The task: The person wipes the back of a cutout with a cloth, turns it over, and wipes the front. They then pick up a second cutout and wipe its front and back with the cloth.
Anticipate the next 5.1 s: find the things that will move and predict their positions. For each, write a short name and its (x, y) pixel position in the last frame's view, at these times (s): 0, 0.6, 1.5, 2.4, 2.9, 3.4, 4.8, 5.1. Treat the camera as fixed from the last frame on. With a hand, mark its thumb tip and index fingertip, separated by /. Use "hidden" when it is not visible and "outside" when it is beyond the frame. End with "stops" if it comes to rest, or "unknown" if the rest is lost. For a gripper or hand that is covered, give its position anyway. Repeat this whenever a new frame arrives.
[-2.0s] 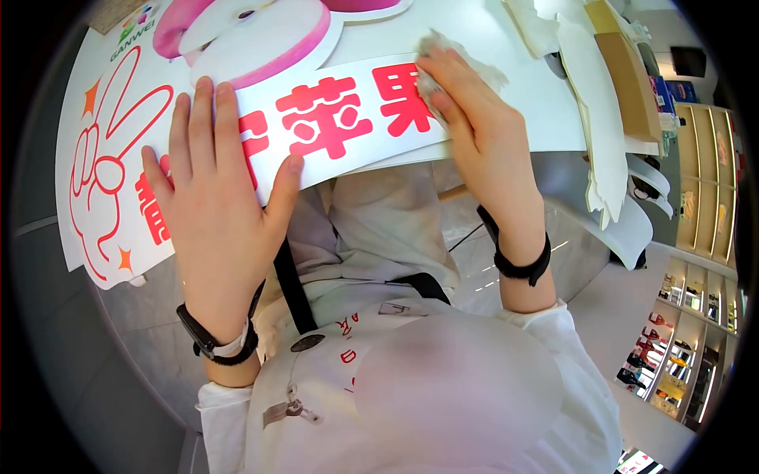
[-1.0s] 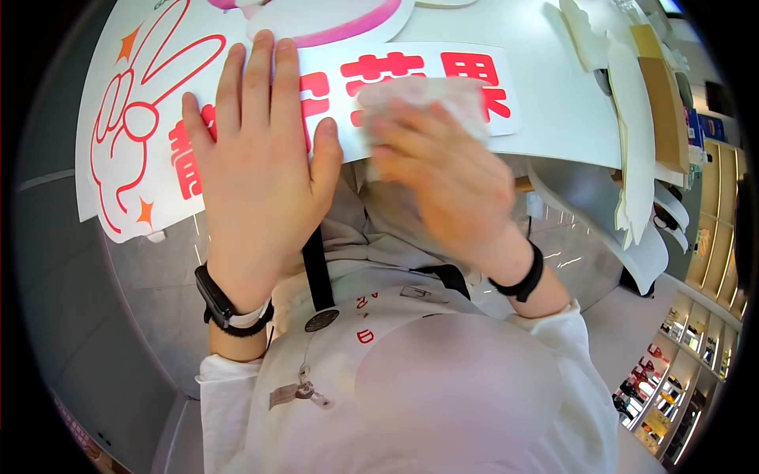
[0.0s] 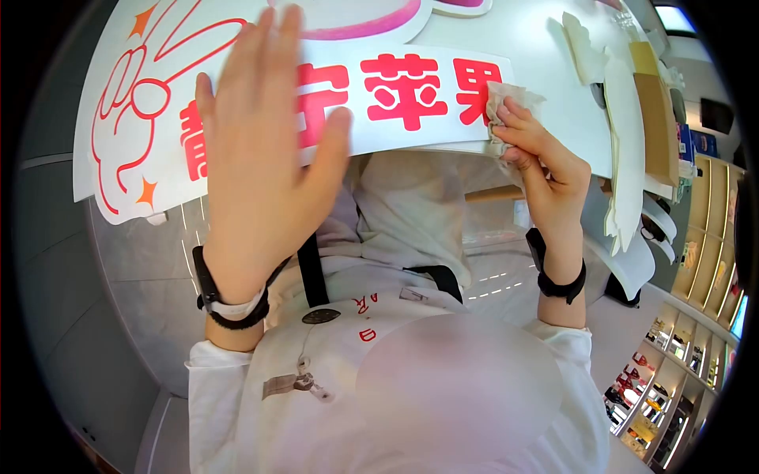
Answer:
apple sign cutout with red Chinese lettering: (308, 55) (291, 53) (289, 38) (274, 50) (256, 51) (245, 52) (351, 33) (329, 26)
crumpled off-white cloth: (510, 114) (314, 79) (284, 56) (194, 111) (158, 333) (558, 136) (569, 124) (410, 57)
left hand: (312, 107)/(300, 21) (196, 131)/(168, 88) (180, 135)/(158, 90) (94, 188)/(82, 157) (71, 209)/(73, 170) (93, 236)/(102, 204) (262, 100)/outside (275, 147)/(291, 11)
right hand: (518, 145)/(501, 128) (265, 193)/(250, 117) (258, 146)/(235, 105) (171, 197)/(145, 151) (183, 323)/(141, 289) (604, 149)/(588, 115) (599, 112)/(575, 72) (409, 35)/(376, 25)

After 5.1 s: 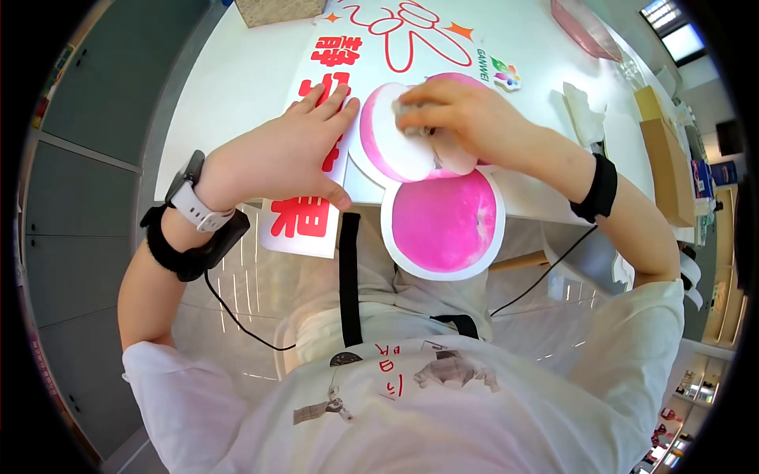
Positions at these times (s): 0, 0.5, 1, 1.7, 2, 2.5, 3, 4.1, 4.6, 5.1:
apple sign cutout with red Chinese lettering: (379, 111) (368, 116) (362, 115) (367, 117) (366, 116) (370, 111) (373, 111) (379, 110) stops
crumpled off-white cloth: (436, 137) (428, 107) (407, 50) (364, 94) (421, 192) (423, 165) (467, 172) (501, 113) (526, 158) (530, 164)
left hand: (336, 198)/(352, 96) (331, 211)/(346, 106) (290, 200)/(333, 94) (289, 202)/(324, 83) (284, 200)/(330, 87) (284, 199)/(333, 93) (276, 203)/(338, 95) (280, 213)/(341, 93) (283, 223)/(338, 97) (281, 207)/(341, 95)
right hand: (435, 120)/(412, 112) (421, 111)/(398, 92) (396, 68)/(382, 44) (372, 142)/(338, 98) (463, 256)/(390, 220) (455, 210)/(395, 159) (487, 234)/(443, 164) (510, 151)/(493, 100) (523, 213)/(515, 148) (524, 216)/(513, 154)

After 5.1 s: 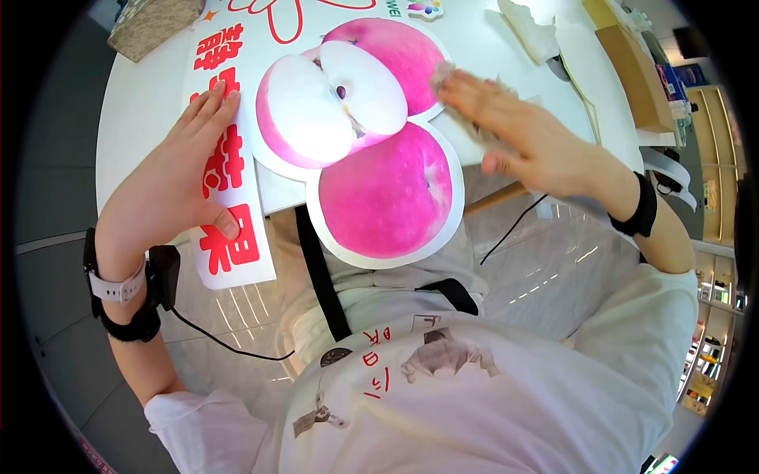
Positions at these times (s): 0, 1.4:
left hand: (217, 228)/(235, 92) (222, 247)/(232, 96)
right hand: (477, 158)/(446, 91) (477, 124)/(462, 71)

